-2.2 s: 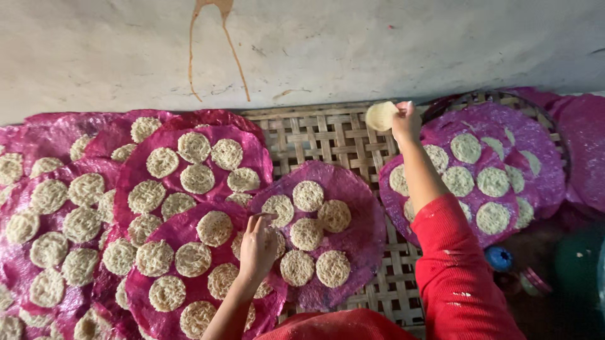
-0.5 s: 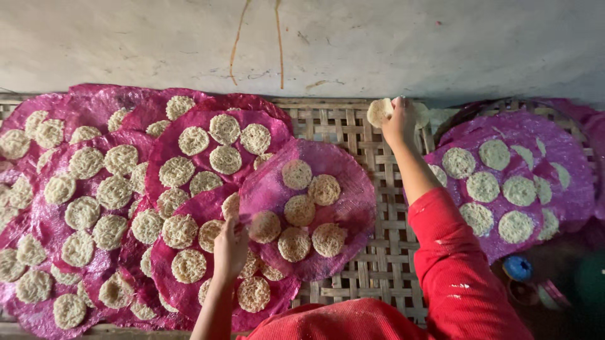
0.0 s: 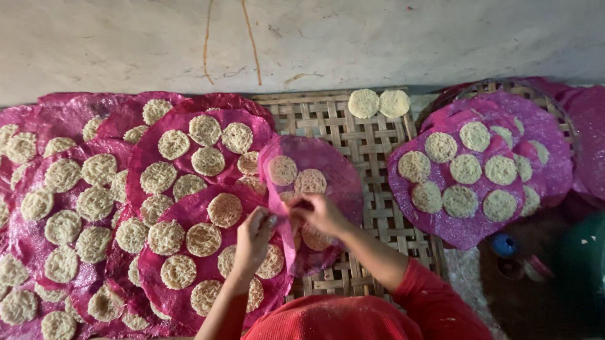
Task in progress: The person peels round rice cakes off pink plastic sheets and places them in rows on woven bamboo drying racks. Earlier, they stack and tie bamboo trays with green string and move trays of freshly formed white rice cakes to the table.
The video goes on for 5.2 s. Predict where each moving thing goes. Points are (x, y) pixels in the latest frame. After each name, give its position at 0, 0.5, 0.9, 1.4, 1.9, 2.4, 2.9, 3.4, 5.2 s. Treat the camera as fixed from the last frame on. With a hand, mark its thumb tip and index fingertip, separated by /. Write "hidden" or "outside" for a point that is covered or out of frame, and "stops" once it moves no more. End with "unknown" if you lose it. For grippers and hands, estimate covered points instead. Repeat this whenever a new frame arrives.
purple-pink round plastic sheet: (310, 203) (293, 206) (295, 205) (313, 207) (296, 204) (281, 201) (300, 191) (284, 196) (366, 225)
round white rice cake: (291, 203) (388, 129) (392, 126) (403, 124) stops
round white rice cake: (282, 170) (282, 171) (282, 171) (323, 178) (361, 156) (366, 129) (421, 165) stops
round white rice cake: (310, 183) (310, 184) (310, 185) (312, 183) (313, 181) (296, 179) (308, 178) (326, 198) (463, 211)
round white rice cake: (287, 206) (287, 207) (286, 207) (288, 205) (289, 204) (276, 203) hidden hidden (334, 236)
round white rice cake: (284, 240) (284, 241) (283, 241) (282, 239) (279, 236) (275, 237) (283, 238) (292, 238) (353, 255)
round white rice cake: (318, 234) (317, 234) (317, 234) (322, 236) (313, 232) (307, 226) (313, 229) hidden (395, 237)
left hand: (269, 220)/(274, 221) (229, 223)/(234, 223) (247, 195)/(243, 191) (289, 207)/(296, 200) (249, 196)/(249, 186) (243, 222)/(239, 218) (282, 223)/(289, 212) (253, 218)/(254, 203) (181, 274)/(176, 267)
right hand: (294, 214)/(291, 210) (403, 121)/(400, 116) (398, 127)/(411, 111) (325, 181)/(324, 177) (372, 143)/(368, 145) (372, 125)/(377, 109) (307, 205)/(305, 200) (346, 198)/(340, 192) (464, 212)/(470, 195)

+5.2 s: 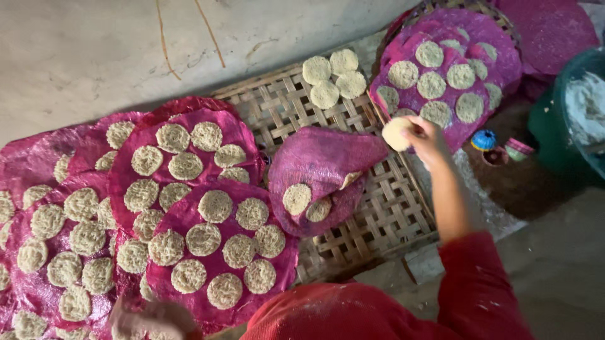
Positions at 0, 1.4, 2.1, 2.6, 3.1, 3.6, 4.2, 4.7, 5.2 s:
purple-pink round plastic sheet: (321, 178) (314, 150) (286, 163) (253, 174) (261, 164) (277, 158) (266, 178) (265, 175) (277, 171)
round white rice cake: (398, 133) (348, 100) stops
round white rice cake: (297, 198) (298, 187) (316, 176) (359, 123) stops
round white rice cake: (319, 209) hidden (290, 208) (270, 205) (290, 189) (301, 188) (369, 149) stops
round white rice cake: (350, 179) hidden hidden (274, 158) (275, 157) (281, 161) (288, 165) (288, 165) (319, 175)
left hand: (154, 277)/(144, 270) (279, 204)/(282, 204) (247, 211)/(249, 214) (241, 225)/(237, 222) (269, 207)/(273, 202) (291, 210)/(297, 209) (247, 221)/(239, 216) (259, 201)/(250, 196) (282, 205)/(282, 191)
right hand: (398, 133)/(399, 117) (307, 176)/(307, 168) (332, 170)/(326, 165) (364, 119)/(365, 111) (321, 171)/(318, 163) (319, 191)/(315, 188) (373, 145)/(376, 137) (374, 146)/(390, 125) (309, 174)/(305, 174)

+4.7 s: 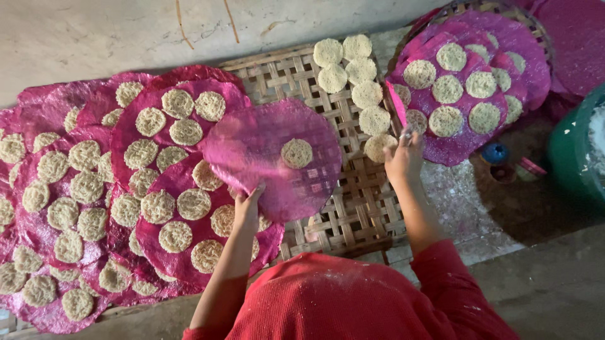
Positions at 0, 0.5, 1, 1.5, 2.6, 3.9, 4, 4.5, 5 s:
purple-pink round plastic sheet: (272, 159) (283, 156) (291, 180) (268, 188) (488, 143) (495, 149) stops
round white rice cake: (297, 153) (326, 167) (357, 182) (389, 171) stops
round white rice cake: hidden hidden hidden hidden (290, 164) (400, 192) (394, 196) stops
round white rice cake: (242, 188) (242, 188) (242, 188) (242, 188) (242, 188) (242, 188) (242, 188) (323, 207) (409, 221)
left hand: (263, 184)/(256, 178) (284, 190)/(286, 177) (265, 192)/(268, 186) (234, 195)/(236, 183) (283, 164)/(277, 147) (245, 173)/(241, 155) (250, 168)/(241, 158) (280, 204)/(284, 194) (254, 207)/(247, 197)
right hand: (387, 146)/(406, 127) (315, 164)/(312, 164) (374, 180)/(371, 175) (394, 171)/(399, 161) (510, 174)/(557, 188) (403, 189)/(425, 176) (381, 192)/(395, 182) (341, 202)/(341, 204) (427, 214)/(433, 207)

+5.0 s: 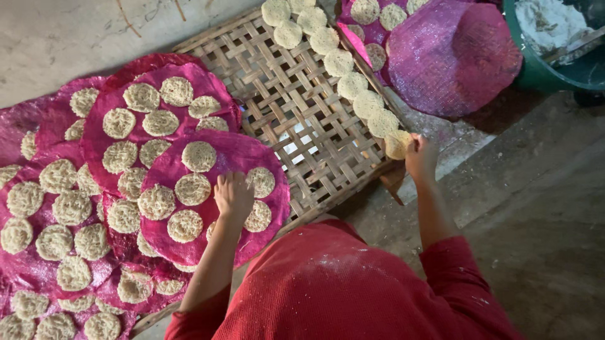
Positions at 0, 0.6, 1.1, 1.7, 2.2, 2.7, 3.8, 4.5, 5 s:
round white rice cake: (260, 182) (284, 187) (286, 181) (286, 59) (297, 68) (297, 66) (297, 53) stops
round white rice cake: (199, 156) (199, 156) (199, 156) (199, 156) (199, 156) (199, 156) (292, 102) (311, 74) (311, 74)
round white rice cake: (193, 189) (193, 189) (193, 189) (193, 189) (193, 189) (193, 189) (193, 189) (193, 189) (194, 171)
left hand: (251, 184)/(240, 177) (282, 184)/(273, 177) (283, 180)/(278, 168) (224, 178)/(203, 170) (214, 206)/(195, 200) (185, 167)/(169, 164) (224, 173)/(212, 158) (188, 193)/(173, 192) (210, 168)/(181, 160)
right hand: (410, 137)/(413, 130) (379, 156)/(389, 148) (391, 156)/(397, 151) (282, 57)/(283, 58) (298, 62)/(297, 61) (306, 57)/(294, 54) (294, 98)/(291, 97) (282, 106)/(278, 91) (230, 155)/(222, 160)

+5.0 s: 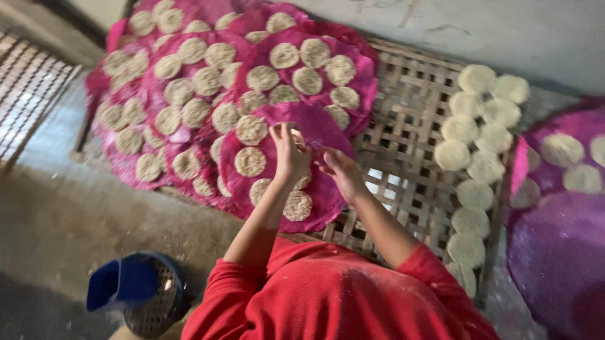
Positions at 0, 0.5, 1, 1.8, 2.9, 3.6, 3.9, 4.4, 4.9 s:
magenta round plastic sheet: (287, 165) (287, 165) (287, 165) (287, 165) (287, 165) (287, 165) (287, 165) (287, 165) (303, 164)
round white rice cake: (297, 141) (419, 184) (448, 187) stops
round white rice cake: (251, 129) (251, 129) (256, 132) (423, 211) (441, 216) stops
round white rice cake: (300, 176) (300, 176) (300, 176) (302, 178) (428, 241) (436, 243) stops
round white rice cake: (297, 206) (297, 206) (297, 206) (297, 206) (297, 206) (333, 244) (419, 262) (428, 269) (428, 269)
left hand: (307, 148)/(297, 124) (255, 156)/(243, 138) (257, 137)/(246, 131) (307, 187)/(316, 172) (308, 208)/(318, 187) (330, 238)/(338, 222) (303, 179)/(308, 170) (235, 148)/(232, 137) (264, 166)/(261, 155)
right hand: (330, 155)/(321, 152) (421, 181)/(424, 180) (455, 188)/(473, 179) (424, 208)/(430, 205) (443, 239)/(444, 236) (356, 241)/(343, 232) (430, 264)/(439, 258) (346, 213)/(352, 204) (275, 172)/(276, 166)

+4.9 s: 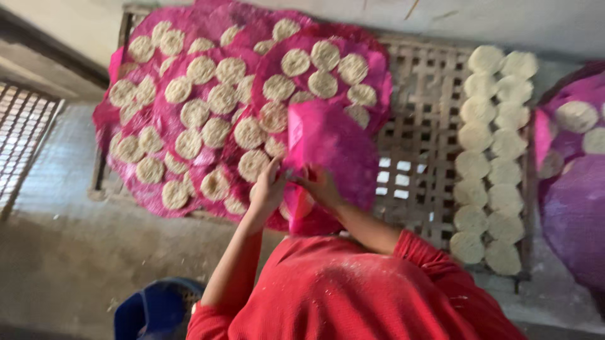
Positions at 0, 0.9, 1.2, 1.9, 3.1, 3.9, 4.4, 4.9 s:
magenta round plastic sheet: (329, 165) (284, 126) (299, 118) (309, 126) outside outside stops
round white rice cake: (299, 202) (449, 60) (453, 57) stops
round white rice cake: (281, 169) (280, 160) (290, 153) (438, 84) (446, 79) stops
round white rice cake: hidden hidden hidden hidden (313, 133) (319, 137) (429, 122) (442, 107)
left hand: (285, 173)/(279, 162) (226, 161)/(225, 160) (268, 163)/(263, 156) (267, 166)/(271, 164) (335, 155)/(338, 142) (324, 135)/(317, 129) (348, 108)/(349, 97) (345, 105)/(338, 92)
right hand: (297, 178)/(296, 172) (455, 59)/(460, 47) (406, 91)/(398, 87) (443, 80)/(443, 78) outside (352, 156)/(348, 152) (433, 112)/(429, 107) (444, 108)/(453, 87)

